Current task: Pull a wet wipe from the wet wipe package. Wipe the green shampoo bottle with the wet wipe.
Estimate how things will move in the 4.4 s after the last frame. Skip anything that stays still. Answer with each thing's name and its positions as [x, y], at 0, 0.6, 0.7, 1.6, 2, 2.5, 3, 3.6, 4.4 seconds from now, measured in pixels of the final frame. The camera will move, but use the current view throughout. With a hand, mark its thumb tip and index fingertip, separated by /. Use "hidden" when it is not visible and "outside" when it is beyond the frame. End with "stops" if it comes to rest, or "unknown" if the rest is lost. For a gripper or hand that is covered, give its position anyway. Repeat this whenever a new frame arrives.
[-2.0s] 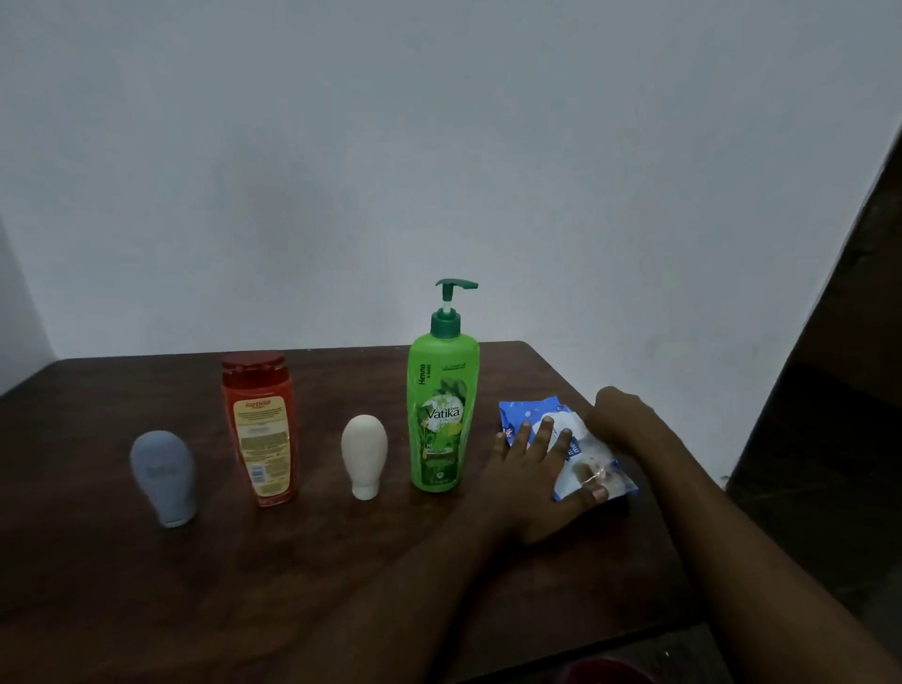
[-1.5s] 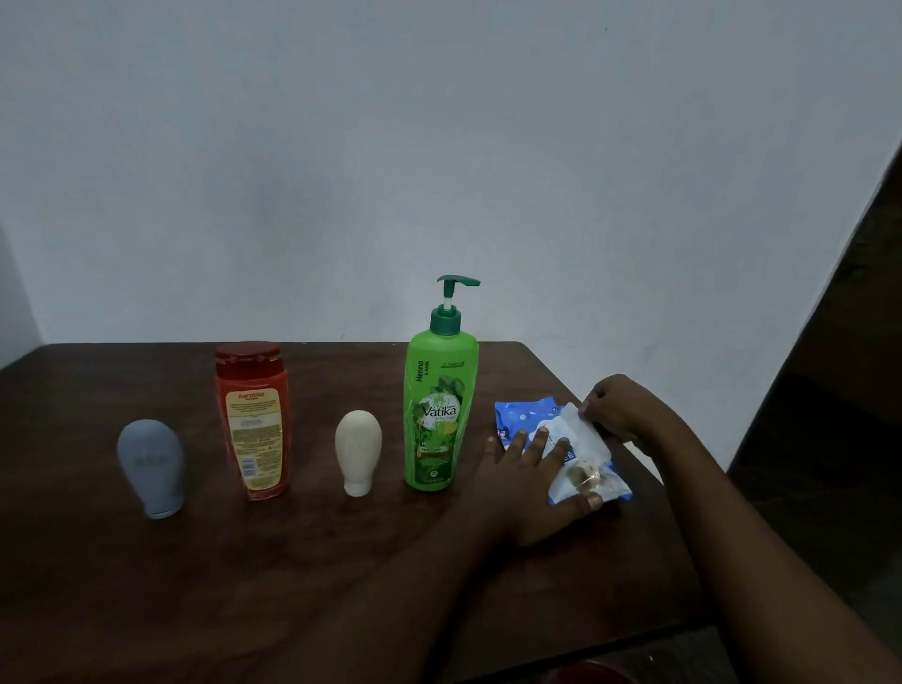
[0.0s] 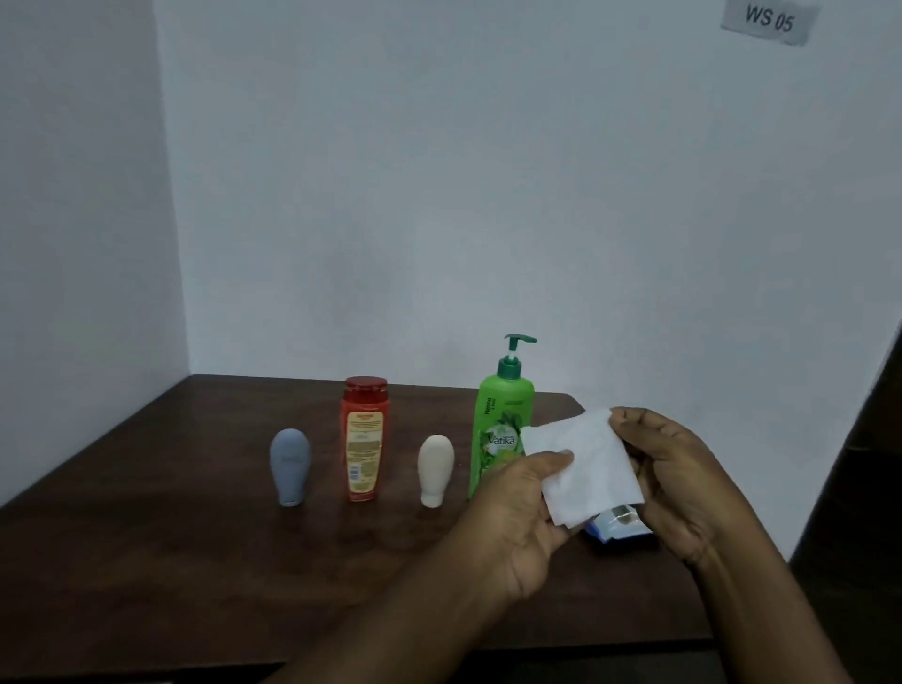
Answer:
white wet wipe: [585, 465] [527, 432] [524, 437] [488, 575] [546, 547] [569, 553] [593, 559] [548, 523] [466, 429]
green pump shampoo bottle: [500, 427] [500, 427] [500, 427] [500, 427] [500, 427] [499, 431] [495, 436] [474, 479] [462, 463]
left hand: [578, 466]/[577, 457] [467, 419]/[497, 405] [464, 413]/[497, 403] [477, 542]/[494, 482] [497, 407]/[496, 392] [520, 359]/[515, 350] [506, 362]/[508, 355] [477, 386]/[478, 386] [466, 376]/[475, 382]
right hand: [612, 421]/[600, 421] [590, 418]/[582, 423] [582, 416]/[579, 424] [509, 551]/[485, 528] [571, 543]/[559, 520] unknown

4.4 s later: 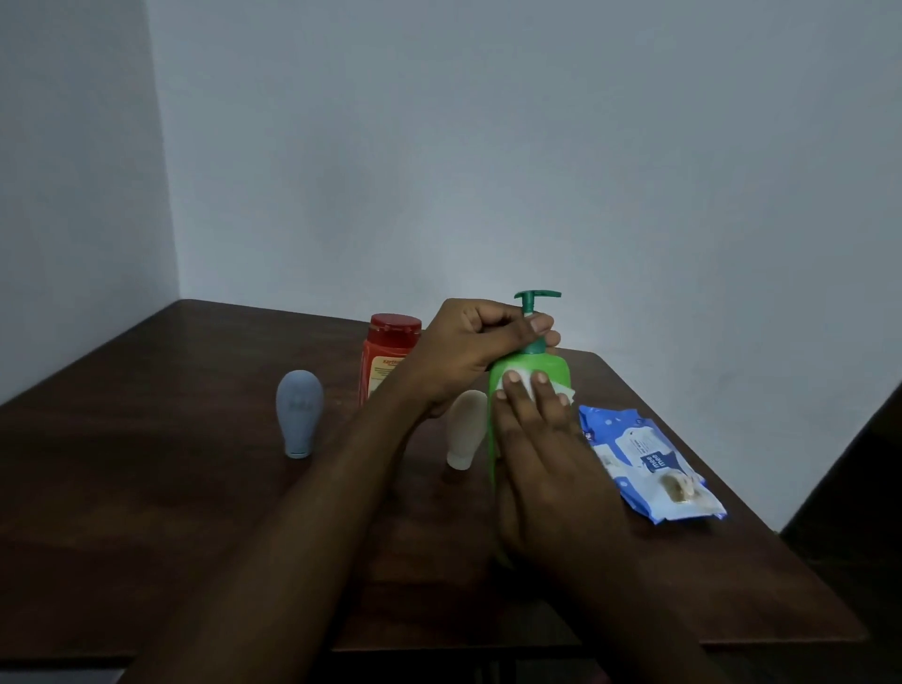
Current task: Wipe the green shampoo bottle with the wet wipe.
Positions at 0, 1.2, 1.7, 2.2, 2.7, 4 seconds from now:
white wet wipe: [536, 391] [537, 388] [557, 371] [527, 391] [546, 370] [528, 523]
green pump shampoo bottle: [521, 430] [515, 436] [514, 453] [516, 448] [524, 447] [523, 444]
right hand: [510, 443]/[505, 389] [514, 437]/[504, 375] [550, 426]/[542, 362] [516, 449]/[503, 384] [541, 426]/[524, 363] [559, 558]/[514, 535]

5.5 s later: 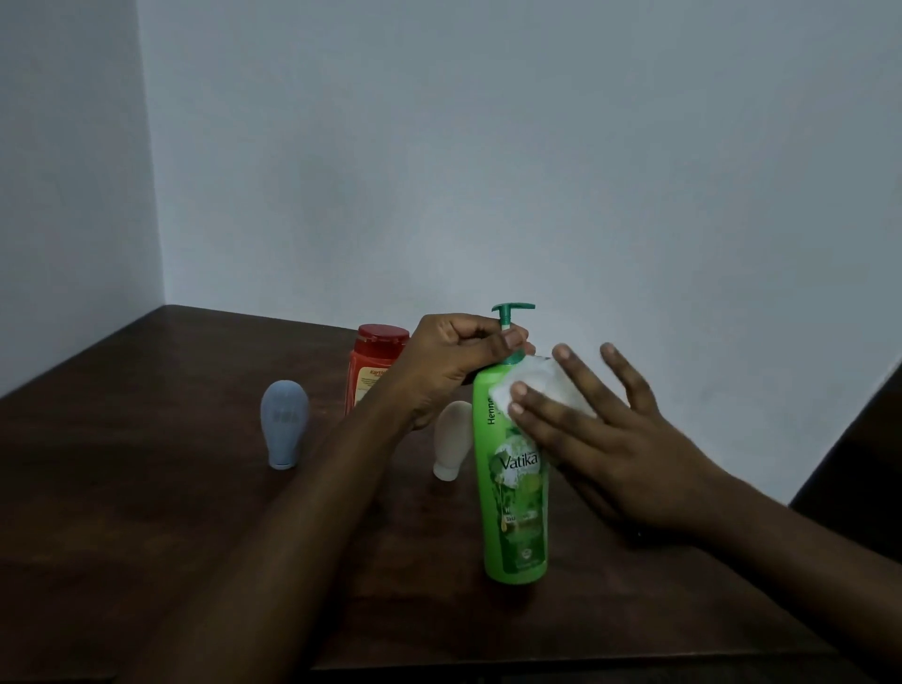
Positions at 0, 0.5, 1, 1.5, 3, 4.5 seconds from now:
white wet wipe: [540, 391] [545, 390] [538, 413] [511, 416] [499, 451] [548, 509]
right hand: [562, 442]/[525, 390] [580, 422]/[536, 386] [585, 443]/[533, 415] [558, 453]/[509, 423] [556, 486]/[506, 450] [559, 572]/[548, 503]

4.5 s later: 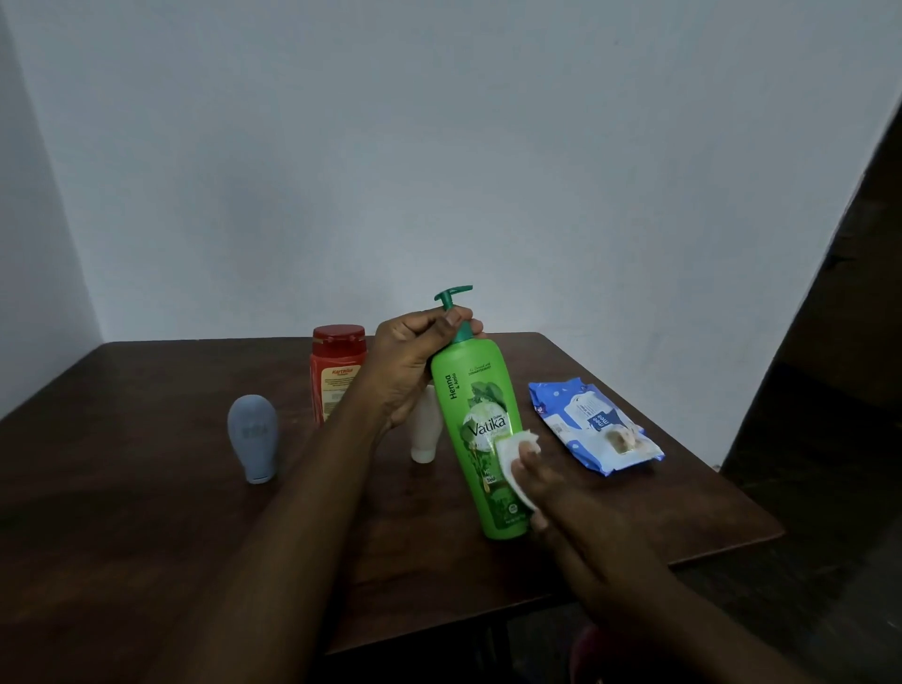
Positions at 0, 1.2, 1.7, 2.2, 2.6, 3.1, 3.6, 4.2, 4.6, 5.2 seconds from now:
white wet wipe: [517, 464] [536, 460] [542, 444] [537, 525] [564, 466] [500, 357] [519, 347] [516, 357] [510, 347] [516, 352]
green pump shampoo bottle: [482, 426] [488, 421] [496, 420] [495, 417] [503, 411] [486, 398] [513, 418] [517, 395] [518, 390] [521, 398]
left hand: [456, 317]/[470, 319] [457, 319]/[472, 320] [461, 319]/[475, 320] [462, 318]/[471, 320] [463, 323]/[470, 322] [477, 325]/[482, 318] [482, 326]/[496, 315] [480, 339]/[496, 325] [498, 336]/[501, 322] [477, 336]/[485, 322]
right hand: [535, 516]/[516, 459] [546, 506]/[530, 451] [557, 479]/[536, 432] [532, 561]/[526, 540] [554, 504]/[558, 453] [492, 410]/[489, 357] [531, 368]/[517, 330] [526, 366]/[508, 338] [518, 354]/[498, 331] [519, 335]/[494, 342]

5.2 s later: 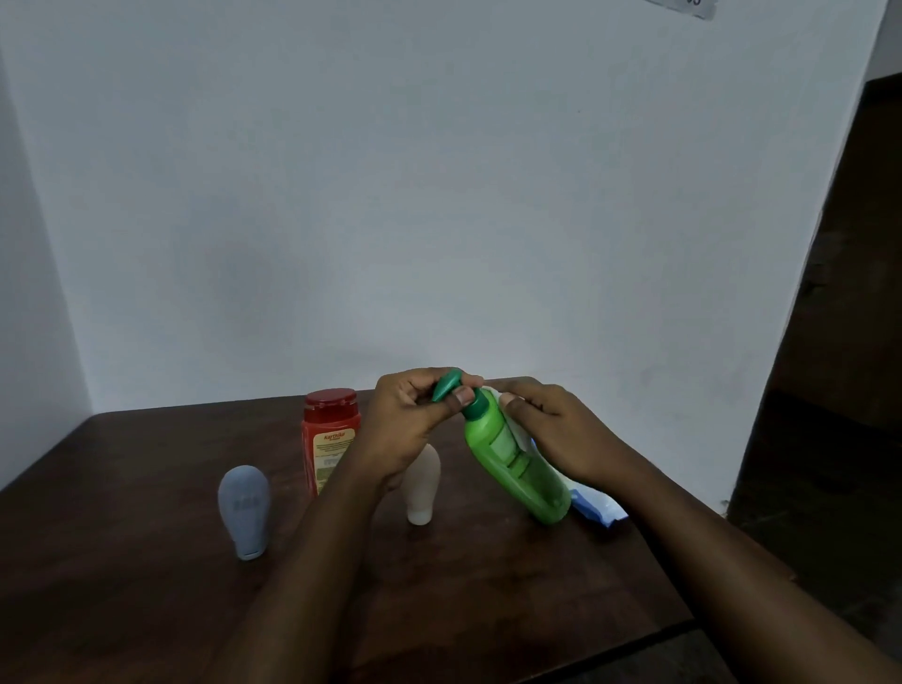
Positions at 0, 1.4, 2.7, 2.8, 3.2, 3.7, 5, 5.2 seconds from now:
white wet wipe: [505, 409] [559, 538] [505, 445] [495, 436] [557, 519] [488, 449] [491, 438] [510, 463]
green pump shampoo bottle: [513, 454] [495, 478] [505, 467] [504, 469] [490, 455] [497, 468] [494, 445] [504, 449]
left hand: [465, 394]/[472, 380] [447, 379]/[456, 370] [455, 377]/[460, 368] [452, 376]/[456, 366] [441, 375]/[446, 366] [440, 378]/[442, 368] [458, 381]/[458, 375] [455, 380]/[458, 374]
right hand: [506, 392]/[483, 399] [556, 530]/[537, 530] [474, 481]/[487, 422] [459, 473]/[472, 419] [513, 522]/[534, 485] [444, 504]/[459, 442] [472, 443]/[495, 411] [490, 472]/[514, 439]

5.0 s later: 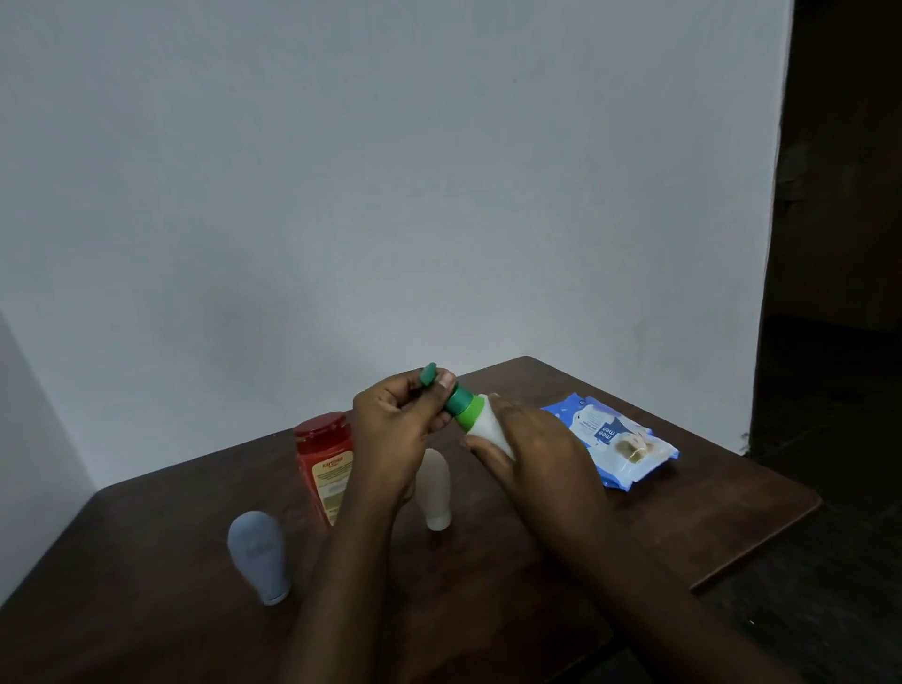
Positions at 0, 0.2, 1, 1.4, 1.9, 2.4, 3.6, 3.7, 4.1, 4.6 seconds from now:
white wet wipe: [488, 429] [514, 449] [523, 464] [539, 472] [550, 483] [506, 437] [528, 433] [545, 459] [607, 525] [625, 501]
green pump shampoo bottle: [493, 434] [504, 436] [499, 445] [506, 444] [504, 449] [510, 454] [531, 456] [529, 457] [533, 455] [515, 429]
left hand: [443, 378]/[443, 373] [440, 378]/[443, 372] [433, 373]/[439, 367] [472, 394]/[466, 366] [460, 395]/[459, 365] [463, 393]/[463, 361] [464, 395]/[470, 364] [460, 394]/[467, 366] [475, 405]/[472, 365] [439, 380]/[430, 355]
right hand: [469, 438]/[487, 400] [495, 462]/[512, 423] [483, 483]/[502, 407] [502, 493]/[516, 408] [523, 501]/[536, 429] [519, 451]/[506, 386] [520, 425]/[510, 407] [533, 449]/[525, 433] [594, 522]/[583, 502] [635, 489]/[616, 476]

